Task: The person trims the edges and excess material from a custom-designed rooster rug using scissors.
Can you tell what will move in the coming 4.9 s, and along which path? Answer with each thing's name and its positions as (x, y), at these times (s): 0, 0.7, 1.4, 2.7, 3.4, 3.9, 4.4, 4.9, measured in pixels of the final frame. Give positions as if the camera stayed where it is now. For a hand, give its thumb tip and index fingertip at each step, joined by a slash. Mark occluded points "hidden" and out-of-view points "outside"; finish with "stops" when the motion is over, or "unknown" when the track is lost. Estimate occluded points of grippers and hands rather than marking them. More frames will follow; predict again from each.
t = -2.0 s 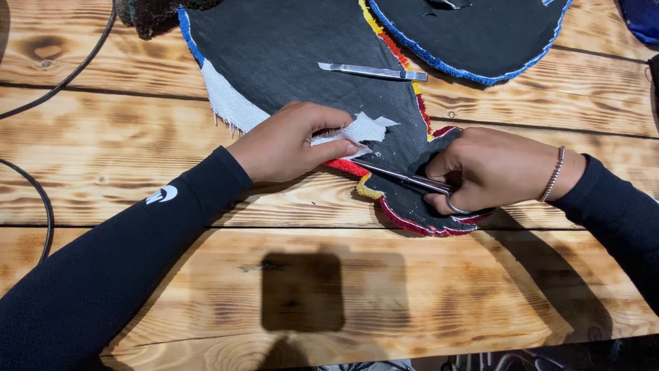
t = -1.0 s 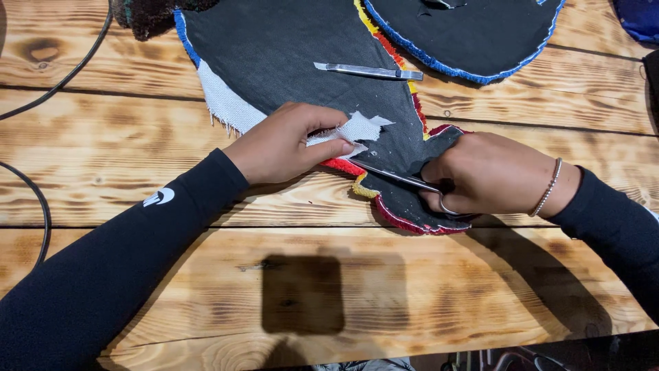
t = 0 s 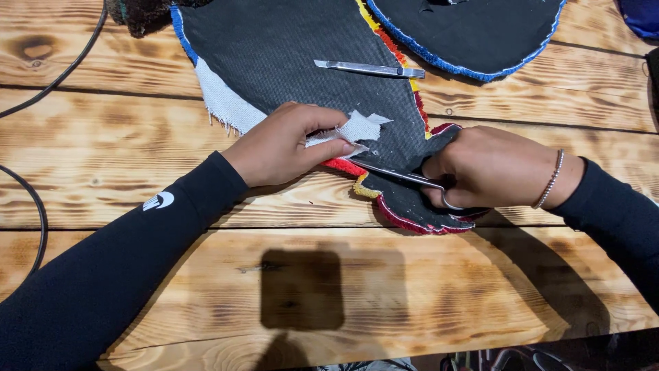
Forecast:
left hand: (354, 148)/(338, 146) (354, 148)/(348, 144) (348, 158)/(346, 154) (349, 149)/(347, 151) (348, 150)/(344, 147) (350, 151)/(353, 149) (348, 151)/(348, 146) (352, 151)/(353, 152)
right hand: (433, 202)/(435, 192) (432, 202)/(436, 192) (431, 205)/(446, 197) (430, 209)/(448, 201) (438, 201)/(437, 193) (428, 209)/(444, 196) (440, 196)/(440, 192) (433, 208)/(461, 198)

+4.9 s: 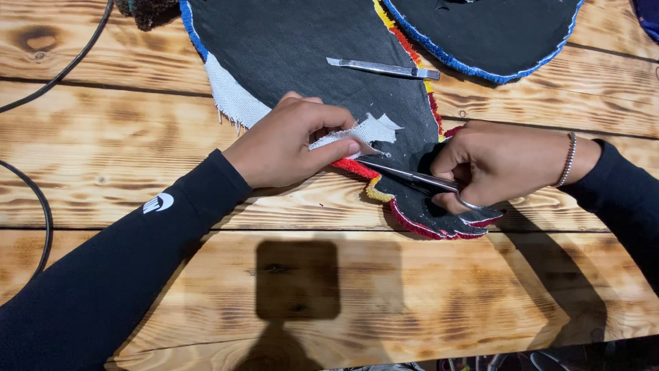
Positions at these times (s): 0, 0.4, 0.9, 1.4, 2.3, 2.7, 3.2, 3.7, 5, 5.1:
left hand: (357, 150)/(357, 150) (358, 152)/(355, 150) (355, 150)/(353, 147) (356, 149)/(356, 147) (355, 147)/(348, 142) (357, 144)/(349, 141) (355, 145)/(351, 140) (356, 144)/(351, 137) (344, 142)/(341, 136) (344, 142)/(340, 136)
right hand: (437, 209)/(465, 198) (432, 207)/(453, 197) (451, 190)/(444, 189) (438, 200)/(446, 193) (443, 193)/(449, 189) (438, 201)/(467, 188) (436, 192)/(449, 184) (428, 202)/(449, 190) (428, 197)/(438, 189) (435, 192)/(440, 187)

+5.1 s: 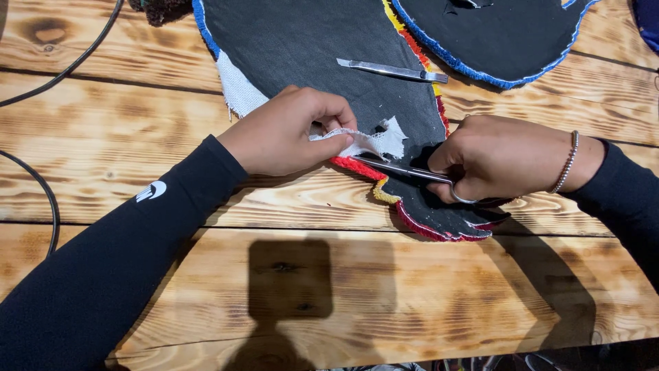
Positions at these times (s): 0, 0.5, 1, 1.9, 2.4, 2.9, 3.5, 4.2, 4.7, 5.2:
left hand: (352, 143)/(348, 138) (357, 135)/(351, 132) (360, 133)/(350, 134) (363, 135)/(357, 132) (362, 137)/(357, 136) (363, 138)/(360, 134) (363, 138)/(360, 134) (352, 147)/(349, 143) stops
right hand: (441, 195)/(445, 190) (433, 205)/(451, 195) (435, 204)/(449, 193) (430, 205)/(460, 198) (443, 197)/(449, 193) (426, 210)/(457, 201) (434, 199)/(444, 194) (427, 208)/(455, 196) (434, 203)/(444, 193) (434, 210)/(467, 202)

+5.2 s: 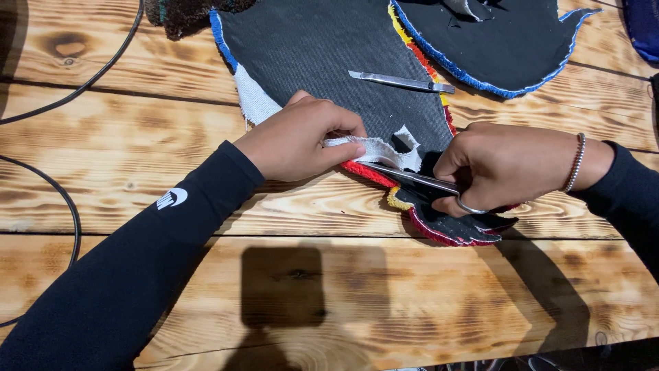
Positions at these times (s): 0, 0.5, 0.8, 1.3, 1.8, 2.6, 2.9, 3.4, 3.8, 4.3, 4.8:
metal scissors: (427, 181) (421, 182) (421, 183) (411, 188) (412, 189) (423, 196) (426, 194) (415, 189) (412, 188) (414, 191) (409, 190)
white strip of excess rug backing fabric: (380, 151) (374, 150) (375, 150) (374, 149) (374, 148) (375, 140) (375, 139) (374, 143) (375, 146) (371, 151) (367, 147)
left hand: (363, 152)/(358, 151) (360, 150)/(356, 150) (360, 149)/(358, 149) (358, 145)/(357, 145) (358, 144)/(357, 143) (360, 134)/(354, 138) (357, 137)/(351, 138) (362, 138)/(357, 141) (362, 139)/(360, 139) (356, 152)/(357, 140) (345, 149)/(356, 133)
right hand: (441, 213)/(473, 204) (443, 206)/(450, 199) (434, 219)/(446, 202) (422, 219)/(441, 210) (419, 225)/(450, 217) (424, 237)/(448, 223) (429, 233)/(458, 228) (415, 226)/(441, 225) (410, 223)/(439, 214) (417, 229)/(436, 220) (410, 226)/(432, 223)

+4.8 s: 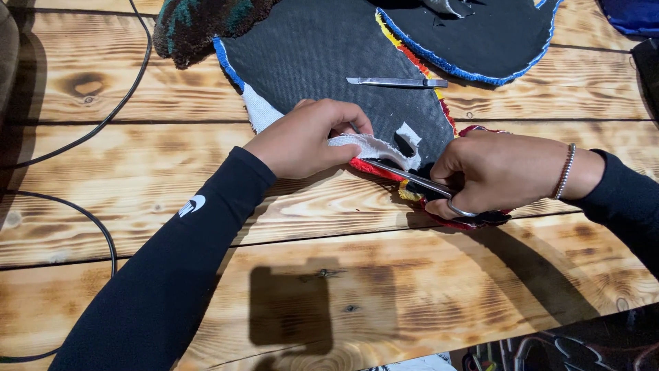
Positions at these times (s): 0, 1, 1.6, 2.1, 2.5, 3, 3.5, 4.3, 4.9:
metal scissors: (422, 182) (421, 182) (414, 182) (418, 184) (414, 183) (411, 182) (412, 184) (406, 184) (403, 182)
right hand: (428, 216)/(447, 211) (426, 220)/(446, 207) (423, 211)/(442, 199) (426, 220)/(451, 209) (419, 215)/(439, 208) (409, 221)/(447, 215) (408, 223)/(455, 218) (404, 221)/(443, 218) (408, 215)/(422, 202)

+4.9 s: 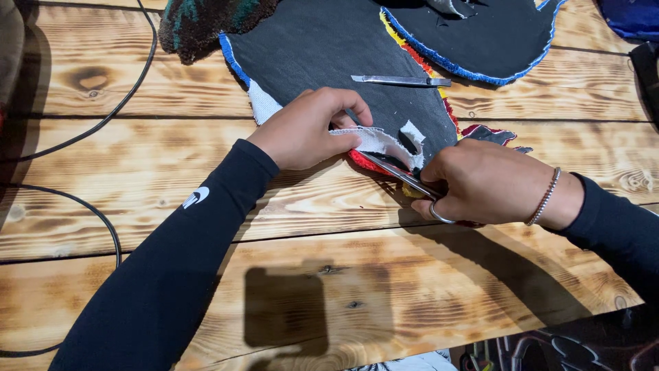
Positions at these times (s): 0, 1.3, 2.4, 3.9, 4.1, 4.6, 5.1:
metal scissors: (407, 180) (414, 180) (411, 179) (449, 201) (453, 207) (454, 202) (459, 195)
white strip of excess rug backing fabric: (377, 140) (380, 137) (381, 138) (403, 171) (412, 170) (420, 163) (425, 158)
left hand: (361, 141)/(364, 125) (362, 138)/(364, 121) (363, 135)/(364, 117) (379, 170)/(381, 162) (384, 167)/(382, 157) (392, 164)/(389, 150) (395, 160)/(390, 150)
right hand: (412, 213)/(425, 200) (412, 221)/(458, 207) (414, 216)/(454, 202) (476, 253)/(501, 239) (473, 253)/(503, 241) (459, 247)/(497, 240) (466, 240)/(503, 228)

